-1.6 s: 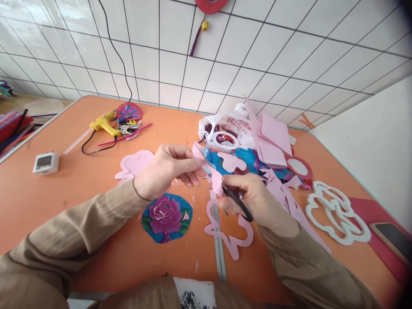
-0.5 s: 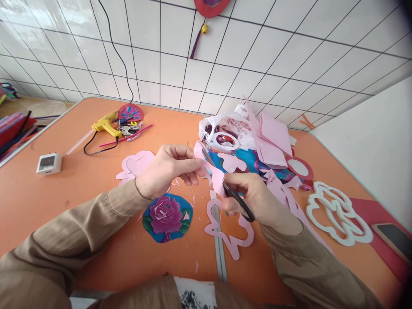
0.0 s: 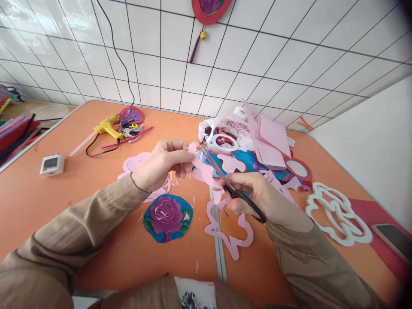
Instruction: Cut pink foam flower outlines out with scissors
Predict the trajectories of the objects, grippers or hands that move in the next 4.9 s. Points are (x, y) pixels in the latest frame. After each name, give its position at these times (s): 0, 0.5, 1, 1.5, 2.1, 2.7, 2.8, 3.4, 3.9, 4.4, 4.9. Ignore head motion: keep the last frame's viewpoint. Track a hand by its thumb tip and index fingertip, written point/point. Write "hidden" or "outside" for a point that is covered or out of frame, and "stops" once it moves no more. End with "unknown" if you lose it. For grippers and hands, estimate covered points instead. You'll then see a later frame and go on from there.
black-handled scissors: (229, 186) (244, 165) (226, 169) (220, 174) (228, 195) stops
pink foam flower outline: (203, 171) (184, 171) (186, 184) (204, 191) (204, 180) (214, 170) (209, 167) (203, 176) (207, 181) (209, 189) (210, 190)
pink foam flower outline: (229, 226) (229, 226) (229, 226) (229, 226) (229, 226) (229, 226) (229, 226) (232, 230) (228, 221) (216, 202) (218, 204)
left hand: (198, 158)/(188, 164) (181, 160)/(182, 165) (186, 172)/(179, 177) (205, 177)/(182, 176) (210, 159)/(202, 172) (219, 166)/(206, 165) (216, 166)/(205, 166) (205, 165)/(199, 169) (213, 174)/(205, 177) (214, 171)/(212, 184) (214, 156)/(214, 187)
right hand: (221, 209)/(223, 197) (229, 176)/(236, 166) (225, 186)/(226, 171) (221, 188)/(226, 186) (223, 181)/(219, 180) (230, 167)/(226, 166) (227, 178)/(227, 177) (236, 204)/(238, 205) (228, 190)/(227, 194) (220, 167)/(223, 176) (222, 169)/(224, 177)

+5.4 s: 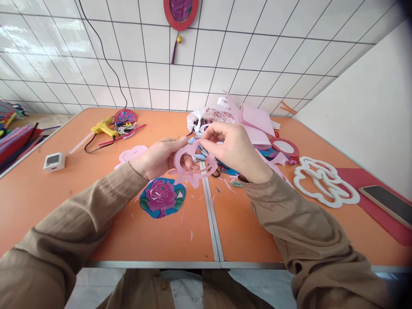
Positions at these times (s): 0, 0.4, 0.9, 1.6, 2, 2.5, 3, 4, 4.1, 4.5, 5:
pink foam flower outline: (194, 160) (193, 159) (193, 159) (193, 161) (195, 165) (196, 166) (196, 167) (192, 157) (191, 153) (196, 151) (197, 151)
pink foam flower outline: (196, 164) (194, 163) (195, 162) (195, 165) (197, 169) (197, 170) (196, 171) (193, 160) (192, 156) (197, 154) (198, 154)
left hand: (193, 134)/(194, 158) (201, 140)/(190, 158) (199, 144)/(188, 158) (197, 144)/(187, 157) (199, 141)/(192, 159) (196, 134)/(194, 155) (200, 141)/(194, 158) (193, 139)/(179, 156) (191, 136)/(178, 153) (189, 131)/(180, 152) (188, 131)/(183, 150)
right hand: (202, 141)/(206, 145) (201, 139)/(205, 144) (200, 139)/(201, 136) (202, 140)/(203, 148) (202, 143)/(204, 150) (201, 146)/(204, 151) (199, 147)/(204, 152) (196, 146)/(203, 146) (195, 146)/(204, 148) (201, 135)/(205, 145) (203, 129)/(207, 147)

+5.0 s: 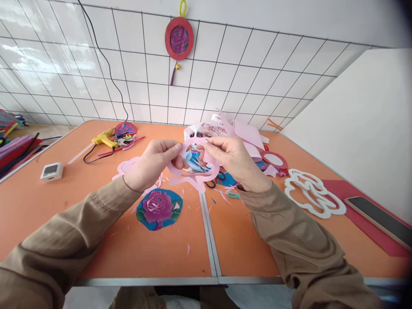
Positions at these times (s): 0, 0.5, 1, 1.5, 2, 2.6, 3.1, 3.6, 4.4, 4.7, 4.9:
pink foam flower outline: (195, 165) (196, 166) (196, 166) (198, 165) (200, 162) (203, 161) (202, 163) (200, 163) (198, 165) stops
left hand: (186, 145)/(181, 161) (186, 145)/(181, 162) (186, 144)/(182, 163) (179, 128)/(192, 159) (187, 144)/(188, 145) (187, 155)/(191, 149) (187, 154)/(189, 155) (187, 143)/(183, 159) (192, 151)/(188, 162) (191, 154)/(188, 163) (198, 155)/(188, 168)
right hand: (199, 143)/(203, 159) (201, 142)/(202, 159) (202, 143)/(201, 160) (205, 142)/(204, 160) (204, 135)/(206, 157) (206, 135)/(208, 152) (206, 136)/(208, 155) (205, 137)/(208, 155) (202, 140)/(205, 161) (205, 142)/(205, 161) (202, 145)/(203, 161)

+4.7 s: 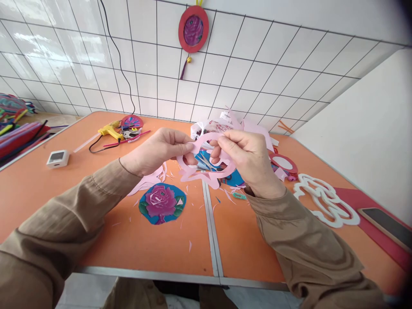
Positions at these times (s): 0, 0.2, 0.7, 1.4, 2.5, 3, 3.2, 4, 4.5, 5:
pink foam flower outline: (205, 158) (205, 159) (200, 166) (199, 160) (202, 164) (202, 164) (204, 164) (204, 169) (203, 170) (201, 167)
pink foam flower outline: (207, 160) (206, 161) (202, 167) (200, 163) (204, 167) (205, 167) (206, 167) (207, 171) (205, 173) (203, 169)
left hand: (200, 148)/(196, 157) (207, 148)/(196, 162) (199, 145)/(193, 158) (203, 141)/(196, 152) (208, 146)/(199, 159) (209, 146)/(200, 161) (208, 147)/(201, 160) (209, 152)/(203, 165) (202, 148)/(197, 161) (200, 143)/(195, 157)
right hand: (216, 136)/(214, 156) (212, 139)/(212, 156) (207, 141)/(207, 157) (208, 143)/(209, 150) (210, 143)/(210, 158) (212, 143)/(209, 156) (212, 142)/(214, 159) (212, 146)/(215, 164) (211, 147)/(216, 167) (211, 150)/(215, 160)

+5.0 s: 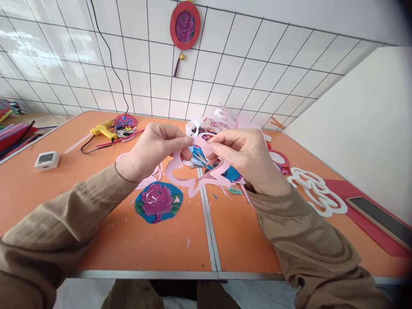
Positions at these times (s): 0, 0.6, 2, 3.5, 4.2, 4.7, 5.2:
left hand: (194, 140)/(190, 154) (195, 139)/(188, 152) (195, 138)/(189, 151) (195, 143)/(192, 154) (201, 148)/(193, 159) (200, 153)/(192, 162) (200, 154)/(193, 162)
right hand: (206, 146)/(209, 156) (206, 145)/(211, 153) (204, 146)/(214, 154) (207, 150)/(213, 156) (199, 153)/(207, 159) (198, 154)/(204, 159) (195, 156)/(201, 160)

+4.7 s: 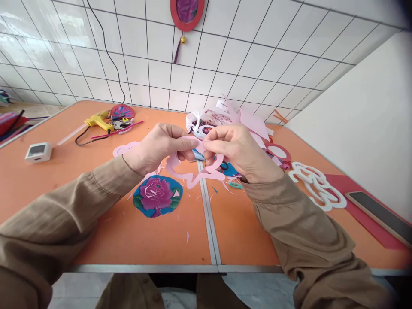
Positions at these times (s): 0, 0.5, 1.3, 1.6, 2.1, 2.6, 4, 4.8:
black-handled scissors: (209, 164) (209, 164) (209, 164) (209, 164) (209, 164) (211, 161) (204, 152) (200, 152)
pink foam flower outline: (195, 160) (194, 162) (198, 145) (196, 142) (187, 142) (180, 136) stops
pink foam flower outline: (196, 161) (195, 163) (200, 148) (198, 144) (190, 144) (181, 138) stops
left hand: (201, 144)/(193, 154) (202, 145)/(194, 154) (192, 130)/(186, 143) (208, 143)/(204, 153) (205, 128)/(198, 141) (193, 122)/(184, 131) (197, 122)/(194, 134) (198, 123)/(193, 136)
right hand: (200, 145)/(205, 151) (196, 148)/(203, 152) (204, 137)/(206, 145) (206, 137)/(209, 146) (199, 139)/(201, 148) (214, 165)/(213, 162) (200, 164)/(196, 156) (199, 163)/(193, 158)

